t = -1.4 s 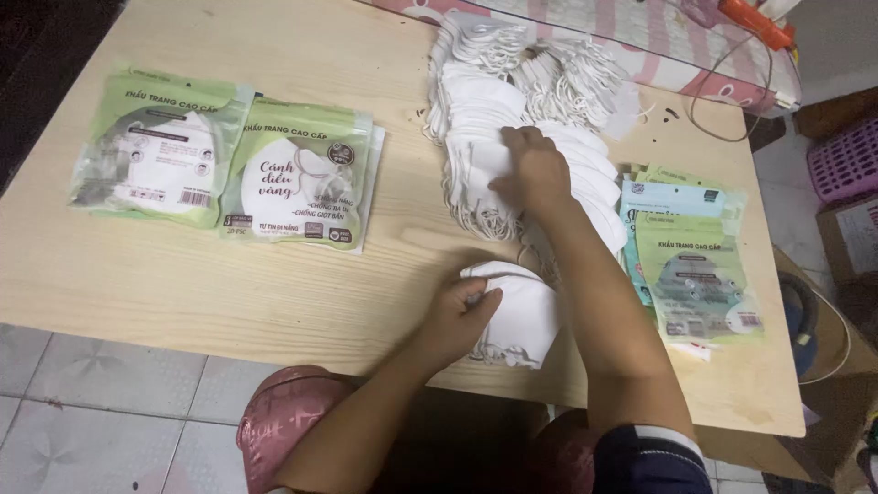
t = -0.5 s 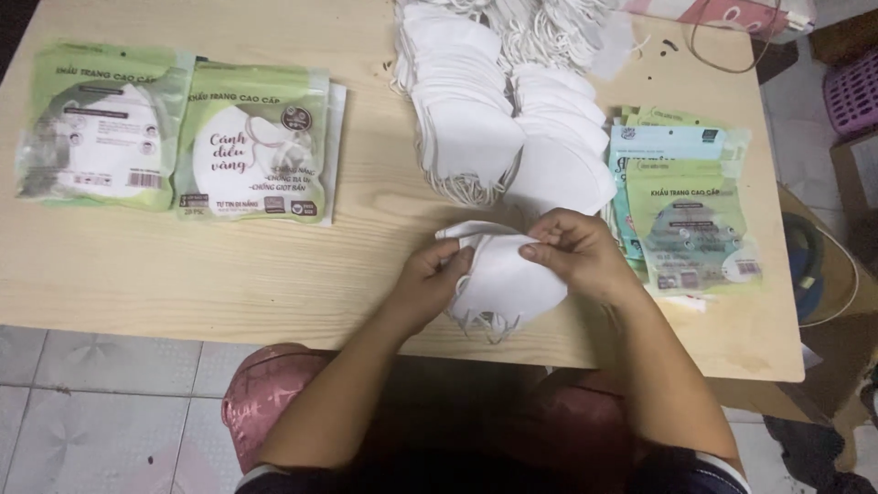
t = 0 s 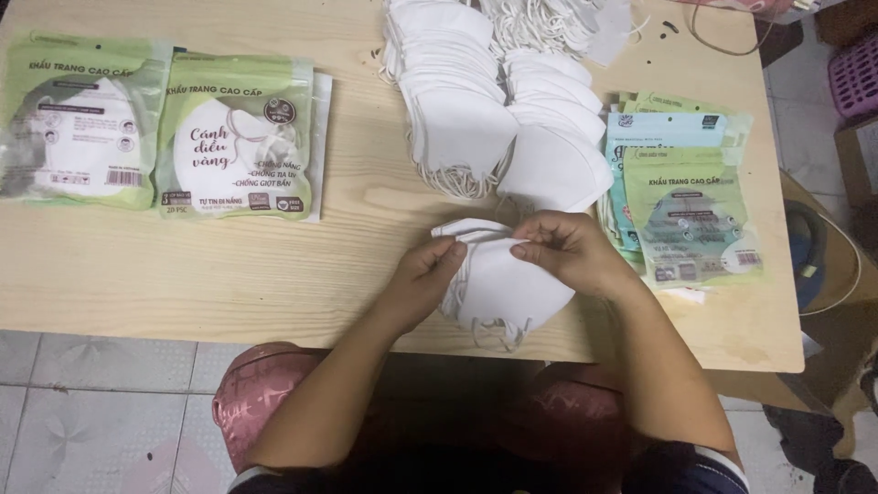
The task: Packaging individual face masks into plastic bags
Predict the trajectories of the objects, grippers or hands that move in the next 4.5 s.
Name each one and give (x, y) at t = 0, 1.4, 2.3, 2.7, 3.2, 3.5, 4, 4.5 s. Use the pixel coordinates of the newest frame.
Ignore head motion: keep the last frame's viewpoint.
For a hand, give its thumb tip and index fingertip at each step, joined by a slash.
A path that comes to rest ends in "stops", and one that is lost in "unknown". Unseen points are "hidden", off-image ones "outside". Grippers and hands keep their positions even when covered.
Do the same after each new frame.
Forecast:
stack of white face masks: (477, 270) (487, 273) (480, 255) (477, 253) (473, 248) stops
white folded face mask: (512, 284) (494, 277) hidden hidden hidden hidden hidden hidden
white folded face mask: (553, 172) (553, 172) (545, 165) (544, 166) (569, 174) (493, 251) hidden hidden
left hand: (459, 244)/(470, 265) (452, 241)/(471, 237) (456, 246)/(469, 237) (452, 243)/(467, 239) (454, 241)/(462, 227) (436, 226)/(455, 226) (436, 222)/(445, 227) (438, 218)/(449, 215)
right hand: (515, 255)/(513, 241) (491, 240)/(499, 234) (551, 190)/(572, 159) (550, 192)/(575, 152) (578, 185)/(593, 175) (494, 251)/(500, 229) (554, 183)/(562, 167) (576, 188)/(608, 147)

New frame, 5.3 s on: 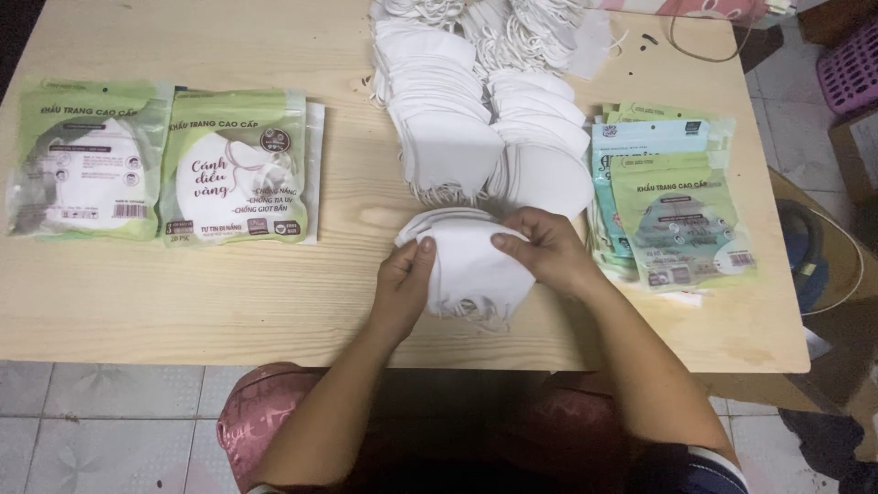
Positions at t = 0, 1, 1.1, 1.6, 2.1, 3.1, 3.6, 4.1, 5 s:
stack of white face masks: (458, 258) (467, 262) (467, 261) (468, 263) (466, 263) (451, 262) (454, 265) (463, 268) (465, 284)
white folded face mask: (549, 178) (549, 178) (537, 180) (540, 180) (540, 185) (524, 254) (483, 274) (475, 276) hidden
right hand: (498, 237)/(500, 231) (534, 200)/(560, 160) (542, 204)/(571, 156) (544, 208)/(577, 157) (565, 191)/(571, 171) (550, 216)/(570, 200) (503, 241)/(506, 230) (489, 243)/(494, 226) (475, 261)/(467, 237)

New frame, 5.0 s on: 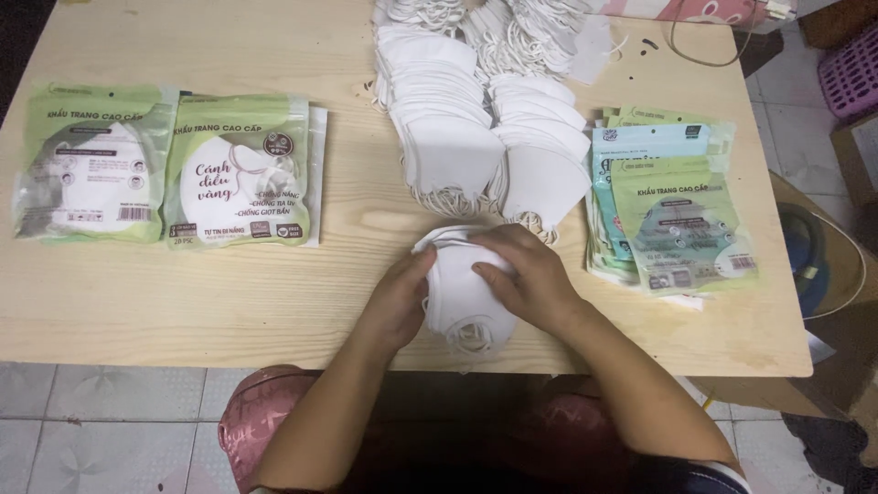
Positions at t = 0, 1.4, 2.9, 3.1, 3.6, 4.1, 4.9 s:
stack of white face masks: (466, 285) (476, 292) (470, 270) (463, 272) (466, 276) (466, 274) (468, 259)
white folded face mask: (546, 182) (546, 182) (546, 205) (481, 269) (472, 272) hidden hidden
left hand: (432, 241)/(450, 243) (465, 273)/(476, 279) (427, 242)/(447, 241) (426, 246)/(443, 238) (431, 254)/(425, 210) (431, 255)/(441, 237) (445, 243)/(447, 230)
right hand: (477, 262)/(469, 239) (482, 273)/(483, 265) (574, 202)/(572, 197) (507, 247)/(506, 241) (490, 249)/(492, 245) (492, 248)/(494, 247) (511, 234)/(505, 213)

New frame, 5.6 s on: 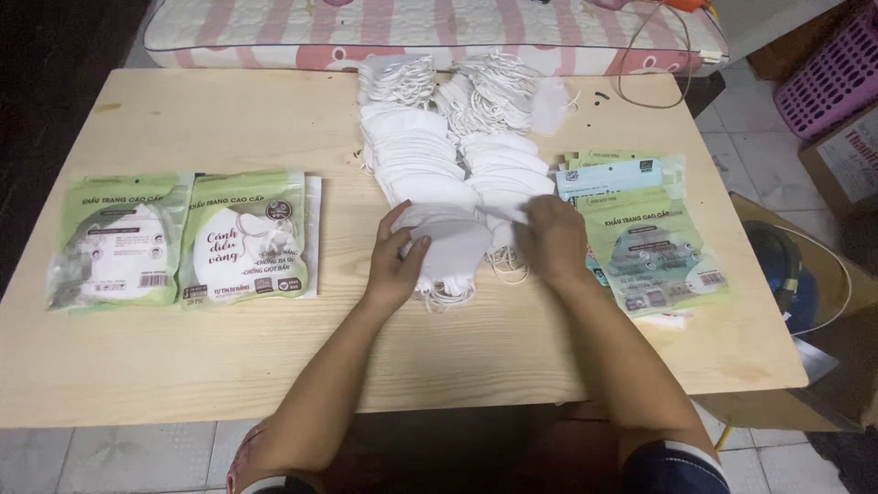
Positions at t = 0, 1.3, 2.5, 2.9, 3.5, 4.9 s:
stack of white face masks: (444, 247) (419, 228) stops
small stack of white face masks: (510, 220) (448, 272) (436, 287) (432, 286) (426, 287) (432, 294)
white folded face mask: hidden (513, 213) (501, 217) (501, 222) (494, 222) (442, 290)
left hand: (426, 240)/(428, 236) (410, 255)/(427, 243) (399, 273)/(412, 260) (392, 272)/(406, 259) (387, 274)/(398, 260) (393, 277)/(413, 267)
right hand: (523, 222)/(522, 208) (454, 251)/(456, 248) (518, 238)/(534, 199) (532, 228)/(538, 212) (527, 227)/(534, 211) (465, 268)/(468, 268)

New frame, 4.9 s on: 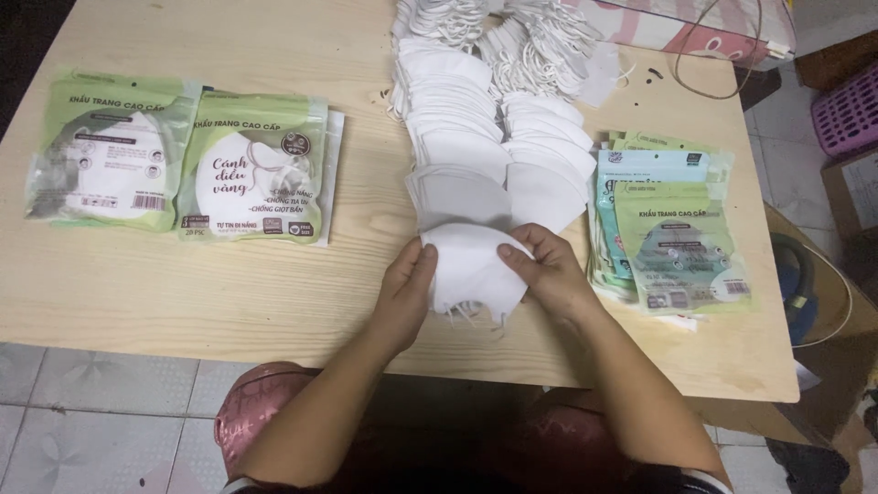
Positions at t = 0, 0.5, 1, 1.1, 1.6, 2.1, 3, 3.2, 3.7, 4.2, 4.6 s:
stack of white face masks: (461, 198) (461, 198) (461, 198) (461, 198) (461, 198) (461, 198) (461, 198) (463, 213) (467, 207) (479, 217) (539, 196)
small stack of white face masks: (464, 269) (465, 266) (466, 264) (465, 264) (455, 268) (466, 266) (432, 238) (370, 213) (395, 226) (401, 231) (456, 260)
white folded face mask: (546, 195) (546, 195) (541, 200) (556, 188) (495, 261) hidden hidden hidden hidden hidden hidden
left hand: (425, 245)/(446, 236) (422, 242)/(439, 232) (424, 242)/(438, 230) (423, 242)/(436, 230) (426, 239)/(439, 230) (427, 240)/(442, 234) (389, 221)/(395, 210) (321, 204)/(330, 188) (353, 210)/(360, 193) (357, 215)/(368, 200) (422, 234)/(432, 226)
right hand: (502, 246)/(504, 246) (548, 210)/(559, 191) (570, 205)/(578, 196) (597, 196)/(598, 190) (524, 240)/(525, 238) (530, 221)/(530, 217) (486, 234)/(498, 203) (480, 236)/(499, 198) (470, 236)/(496, 174) (479, 240)/(492, 180) (548, 223)/(588, 165)

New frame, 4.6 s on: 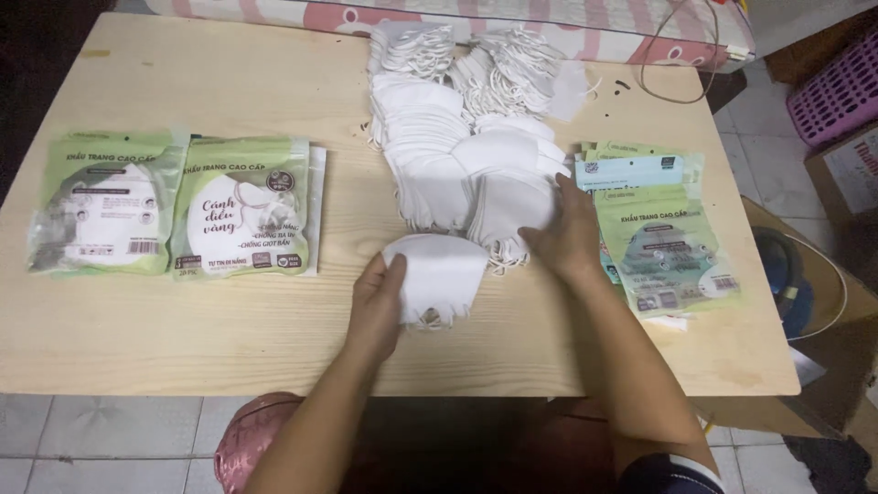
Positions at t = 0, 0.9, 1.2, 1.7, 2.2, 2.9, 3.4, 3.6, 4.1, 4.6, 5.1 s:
small stack of white face masks: (436, 276) (444, 279) (430, 279) (449, 295) (449, 286) (457, 295) (457, 293) (456, 291) (453, 291) (454, 290) (439, 292)
white folded face mask: hidden (529, 224) (498, 278) (469, 295) (460, 285) (465, 297) hidden hidden hidden hidden hidden
white folded face mask: hidden hidden hidden hidden hidden (513, 217) (505, 225) (504, 224) (504, 226) (510, 220) (476, 286)
left hand: (401, 254)/(412, 246) (409, 260)/(420, 253) (410, 259)/(421, 250) (415, 258)/(435, 251) (412, 260)/(429, 252) (430, 270)/(442, 264) (424, 266)/(439, 263) (425, 264)/(437, 260) stops
right hand: (525, 233)/(557, 175) (553, 219)/(561, 205) (522, 248)/(526, 238) (485, 270)/(485, 260) (488, 264)/(490, 252) (480, 276)/(481, 265) (520, 240)/(537, 202) (519, 239)/(535, 198) (520, 241)/(533, 208) (528, 222)/(532, 216) (489, 259)/(493, 253)

